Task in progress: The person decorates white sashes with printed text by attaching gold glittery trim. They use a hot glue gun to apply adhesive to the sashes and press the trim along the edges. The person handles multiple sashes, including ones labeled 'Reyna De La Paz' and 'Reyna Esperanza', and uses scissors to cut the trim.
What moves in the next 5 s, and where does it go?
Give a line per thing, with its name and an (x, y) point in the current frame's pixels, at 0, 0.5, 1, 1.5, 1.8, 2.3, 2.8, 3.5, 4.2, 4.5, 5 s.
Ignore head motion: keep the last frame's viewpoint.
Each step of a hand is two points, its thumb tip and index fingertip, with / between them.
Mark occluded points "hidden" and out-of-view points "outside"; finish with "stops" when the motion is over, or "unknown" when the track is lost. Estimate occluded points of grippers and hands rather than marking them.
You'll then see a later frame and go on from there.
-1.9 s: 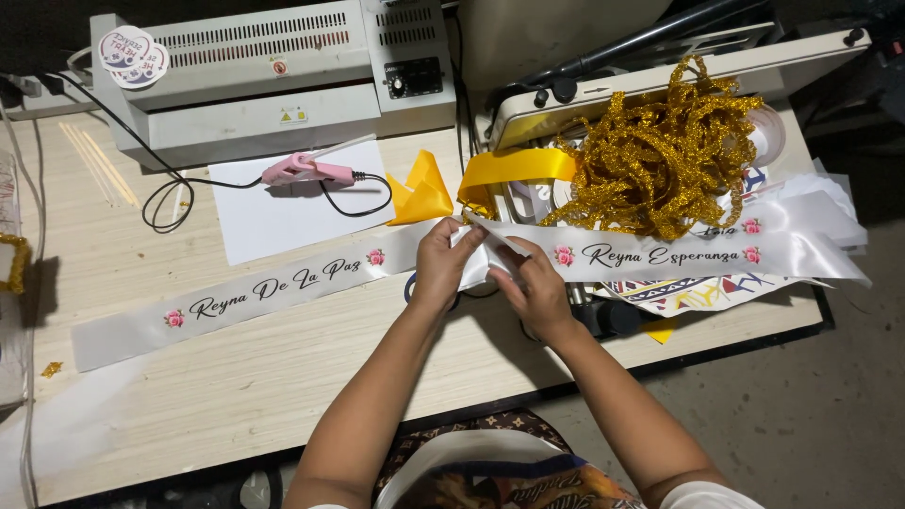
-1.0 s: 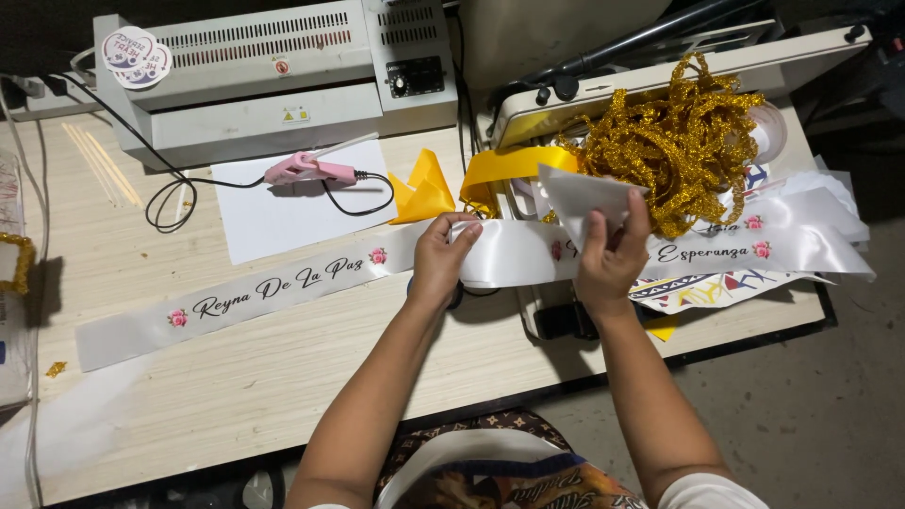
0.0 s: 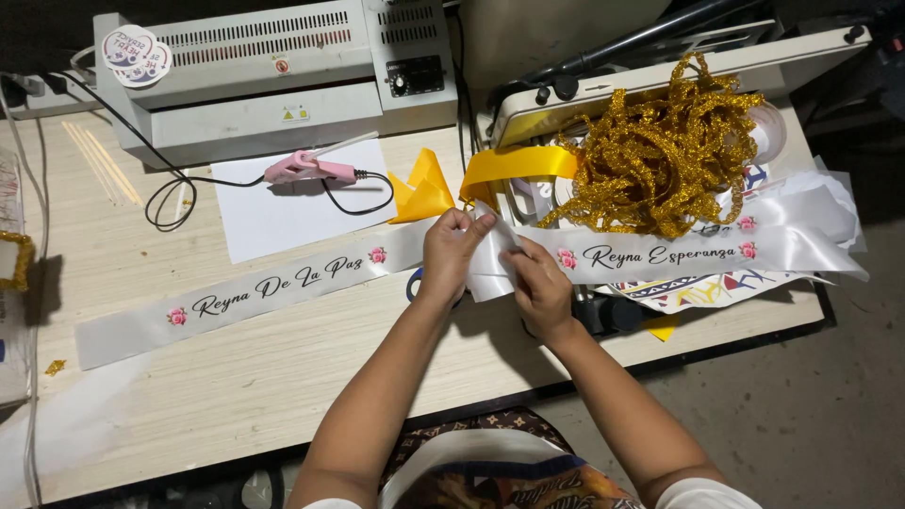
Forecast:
stack of white Reyna Esperanza sashes: (658, 256) (655, 256) (666, 257) (660, 257) (652, 255) (651, 256) (655, 256) (673, 256) (652, 257) (653, 256) (698, 254)
left hand: (490, 218)/(468, 235) (491, 220)/(478, 235) (485, 219)/(484, 217) (475, 211)/(473, 223) (476, 214)/(473, 223) (470, 214)/(485, 221) (490, 234)/(490, 221) (470, 221)/(479, 209) (485, 227)/(482, 207) (477, 224)/(474, 207) (466, 220)/(464, 208)
right hand: (517, 267)/(507, 249) (517, 262)/(513, 243) (595, 210)/(600, 209) (593, 209)/(622, 186) (546, 244)/(534, 233) (497, 270)/(502, 237) (553, 233)/(552, 217) (620, 213)/(636, 189) (492, 276)/(514, 232) (547, 235)/(544, 220) (656, 201)/(661, 185)

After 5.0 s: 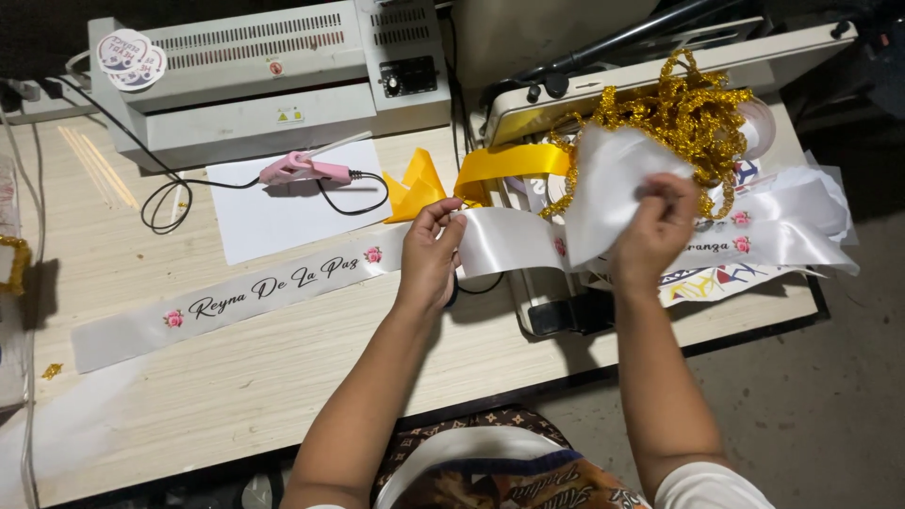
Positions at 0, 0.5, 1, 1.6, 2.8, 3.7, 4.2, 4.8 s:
stack of white Reyna Esperanza sashes: (693, 246) (648, 247) (615, 248) (628, 256) (499, 235) (525, 260) (506, 226) (536, 223)
left hand: (462, 217)/(460, 205) (456, 217)/(456, 203) (527, 251)/(472, 204) (487, 220)/(485, 172) (304, 189)/(318, 163) (501, 228)/(509, 185) (347, 136)/(347, 100) (333, 142)/(337, 113)
right hand: (650, 195)/(656, 178) (505, 268)/(503, 227) (465, 269)/(462, 227) (519, 278)/(544, 190) (670, 280)/(669, 267) (521, 284)/(516, 203) (610, 283)/(612, 283) (709, 286)/(693, 272)

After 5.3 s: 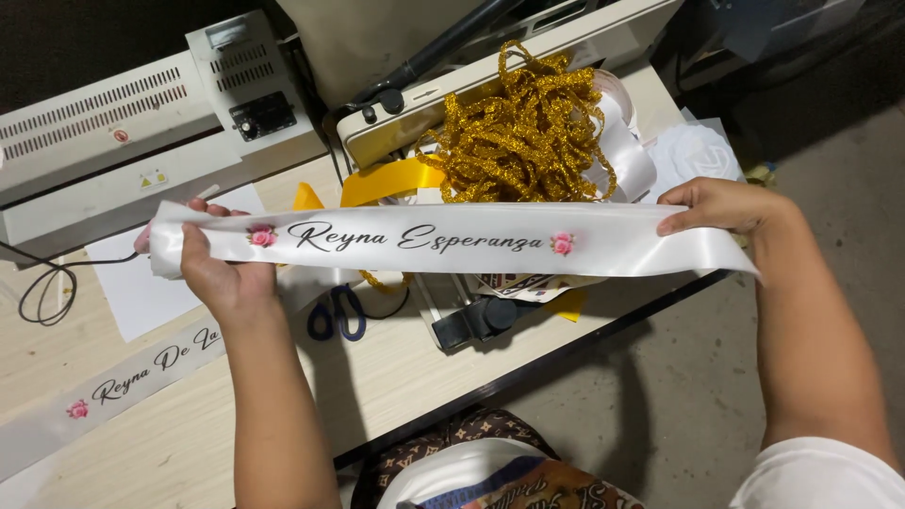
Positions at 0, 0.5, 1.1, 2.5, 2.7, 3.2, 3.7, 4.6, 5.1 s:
stack of white Reyna Esperanza sashes: (424, 239) (444, 209) (531, 238) (560, 234) (580, 214) (530, 262) (556, 250) (505, 261) (501, 263)
left hand: (186, 224)/(196, 204) (210, 224)/(212, 196) (304, 287)/(300, 268) (356, 299)/(369, 284) (381, 321)/(406, 302) (345, 329)/(354, 313) (349, 335)/(355, 322) (347, 351)/(348, 341) (328, 343)/(327, 326)
right hand: (662, 232)/(653, 230) (727, 163)/(724, 158) (791, 165)/(802, 158) (696, 145)/(700, 120) (483, 281)/(466, 250) (641, 231)/(641, 226) (754, 172)/(763, 155) (410, 347)/(391, 319) (424, 322)/(395, 295)

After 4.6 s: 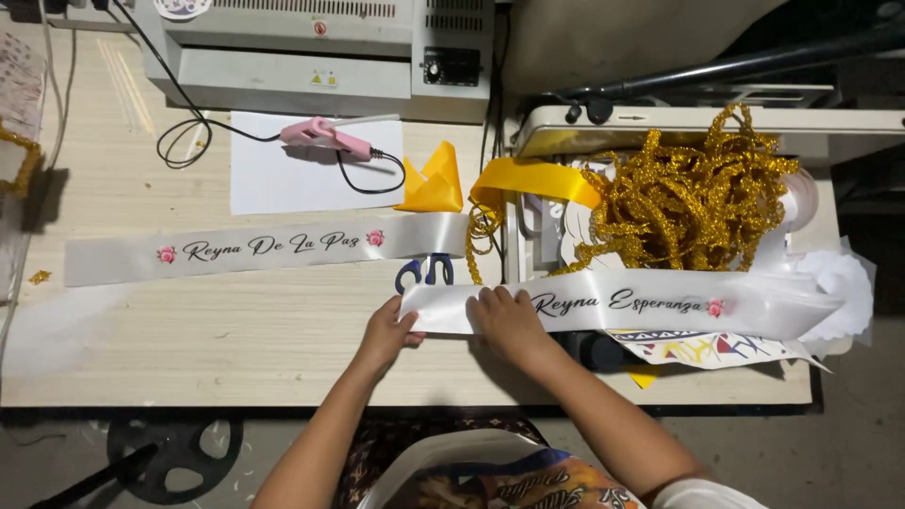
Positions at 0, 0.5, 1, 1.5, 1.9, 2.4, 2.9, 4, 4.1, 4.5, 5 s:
stack of white Reyna Esperanza sashes: (619, 303) (628, 307) (636, 300) (674, 298) (680, 315) (868, 314) (725, 297) (714, 307) (577, 263) stops
gold glittery trim: (687, 198) (687, 198) (687, 198) (687, 198) (687, 198) (687, 198) (687, 198) (687, 198) (712, 195) (719, 187) (748, 206)
left hand: (416, 312)/(418, 303) (416, 301)/(417, 283) (485, 285)/(481, 274) (556, 306)/(568, 283) (620, 360)/(651, 335) (634, 315)/(629, 299) (594, 305)/(589, 285) (582, 266)/(565, 246) (590, 274)/(575, 259) (571, 238)/(560, 232) (428, 349)/(437, 330)
right hand: (485, 338)/(476, 304) (512, 322)/(498, 286) (505, 337)/(500, 314) (591, 307)/(592, 269) (683, 299)/(691, 281) outside (845, 329)/(849, 308) (739, 249)/(750, 246) (685, 246)/(706, 226) (670, 226)/(677, 196) (823, 234)/(828, 206)

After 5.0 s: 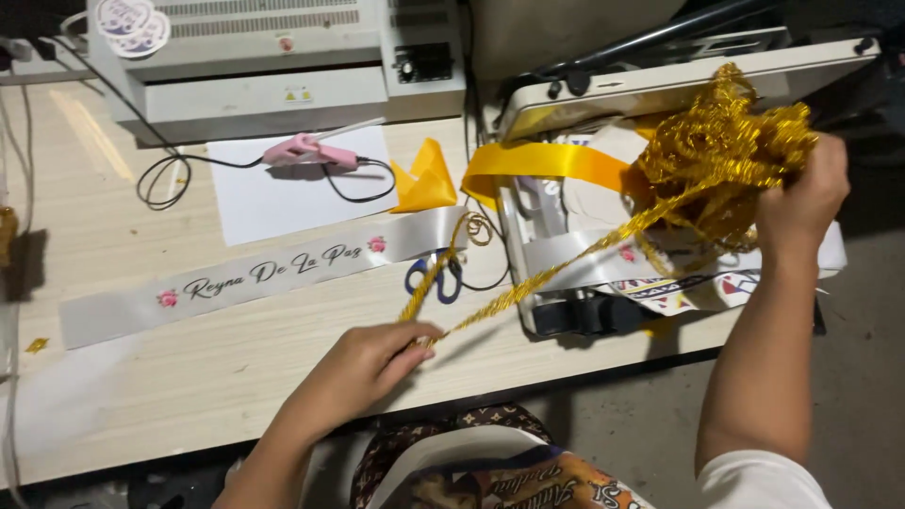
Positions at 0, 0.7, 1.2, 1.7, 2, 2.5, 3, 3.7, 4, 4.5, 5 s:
gold glittery trim: (714, 163) (612, 183) (585, 178) (528, 201) (542, 202) (528, 190) (474, 174) (453, 178) (458, 179) (460, 174) (503, 161)
left hand: (431, 353)/(436, 333) (360, 356)/(367, 346) (198, 329)/(202, 329) (258, 315)/(259, 307) (203, 322)/(209, 323) (201, 311)/(193, 308) (209, 308)/(201, 304) stops
right hand: (787, 179)/(787, 152) (484, 329)/(486, 321) (529, 281)/(532, 290) (292, 310)/(297, 308) (370, 281)/(379, 292) (309, 166)/(318, 125) (316, 157)/(322, 145) (324, 156)/(327, 143) (332, 176)/(339, 151) (354, 161)/(360, 150) (435, 240)/(443, 237)

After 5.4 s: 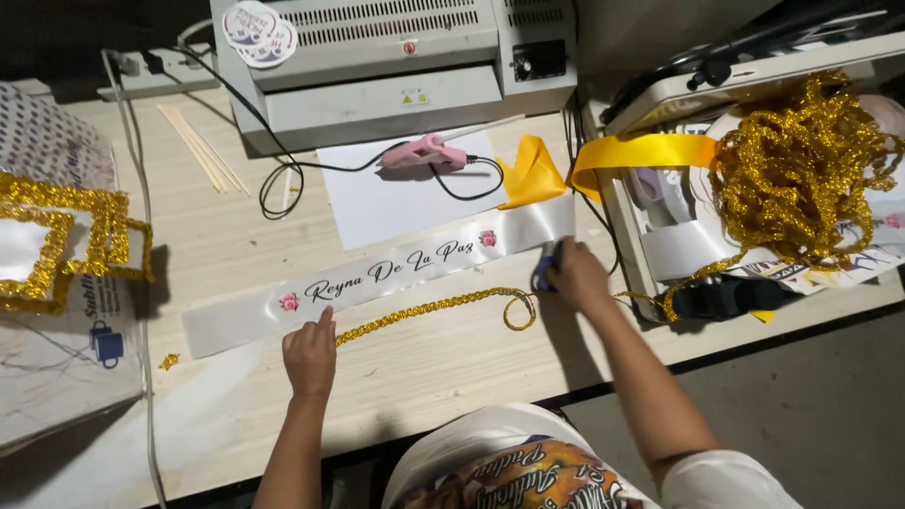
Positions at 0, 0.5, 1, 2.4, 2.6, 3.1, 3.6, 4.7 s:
gold glittery trim: (803, 173) (816, 160) (774, 170) (717, 200) (670, 219) (670, 219) (669, 209) (691, 214)
blue-handled scissors: (549, 266) (695, 236) (567, 198) stops
white Reyna De La Paz sash: (387, 270) (387, 270) (387, 270) (416, 259) stops
left hand: (334, 323)/(329, 308) (332, 328)/(329, 313) (333, 322)/(330, 307) (330, 324)/(308, 302) (326, 329)/(309, 299) (297, 323)/(268, 298) (330, 316)/(310, 289) (285, 311)/(293, 284)
right hand: (548, 271)/(566, 246) (696, 257)/(703, 231) (582, 227)/(584, 208) (419, 297)/(412, 274) (357, 312)/(348, 280) (382, 296)/(378, 267) (395, 322)/(393, 304) (397, 295)/(396, 294)

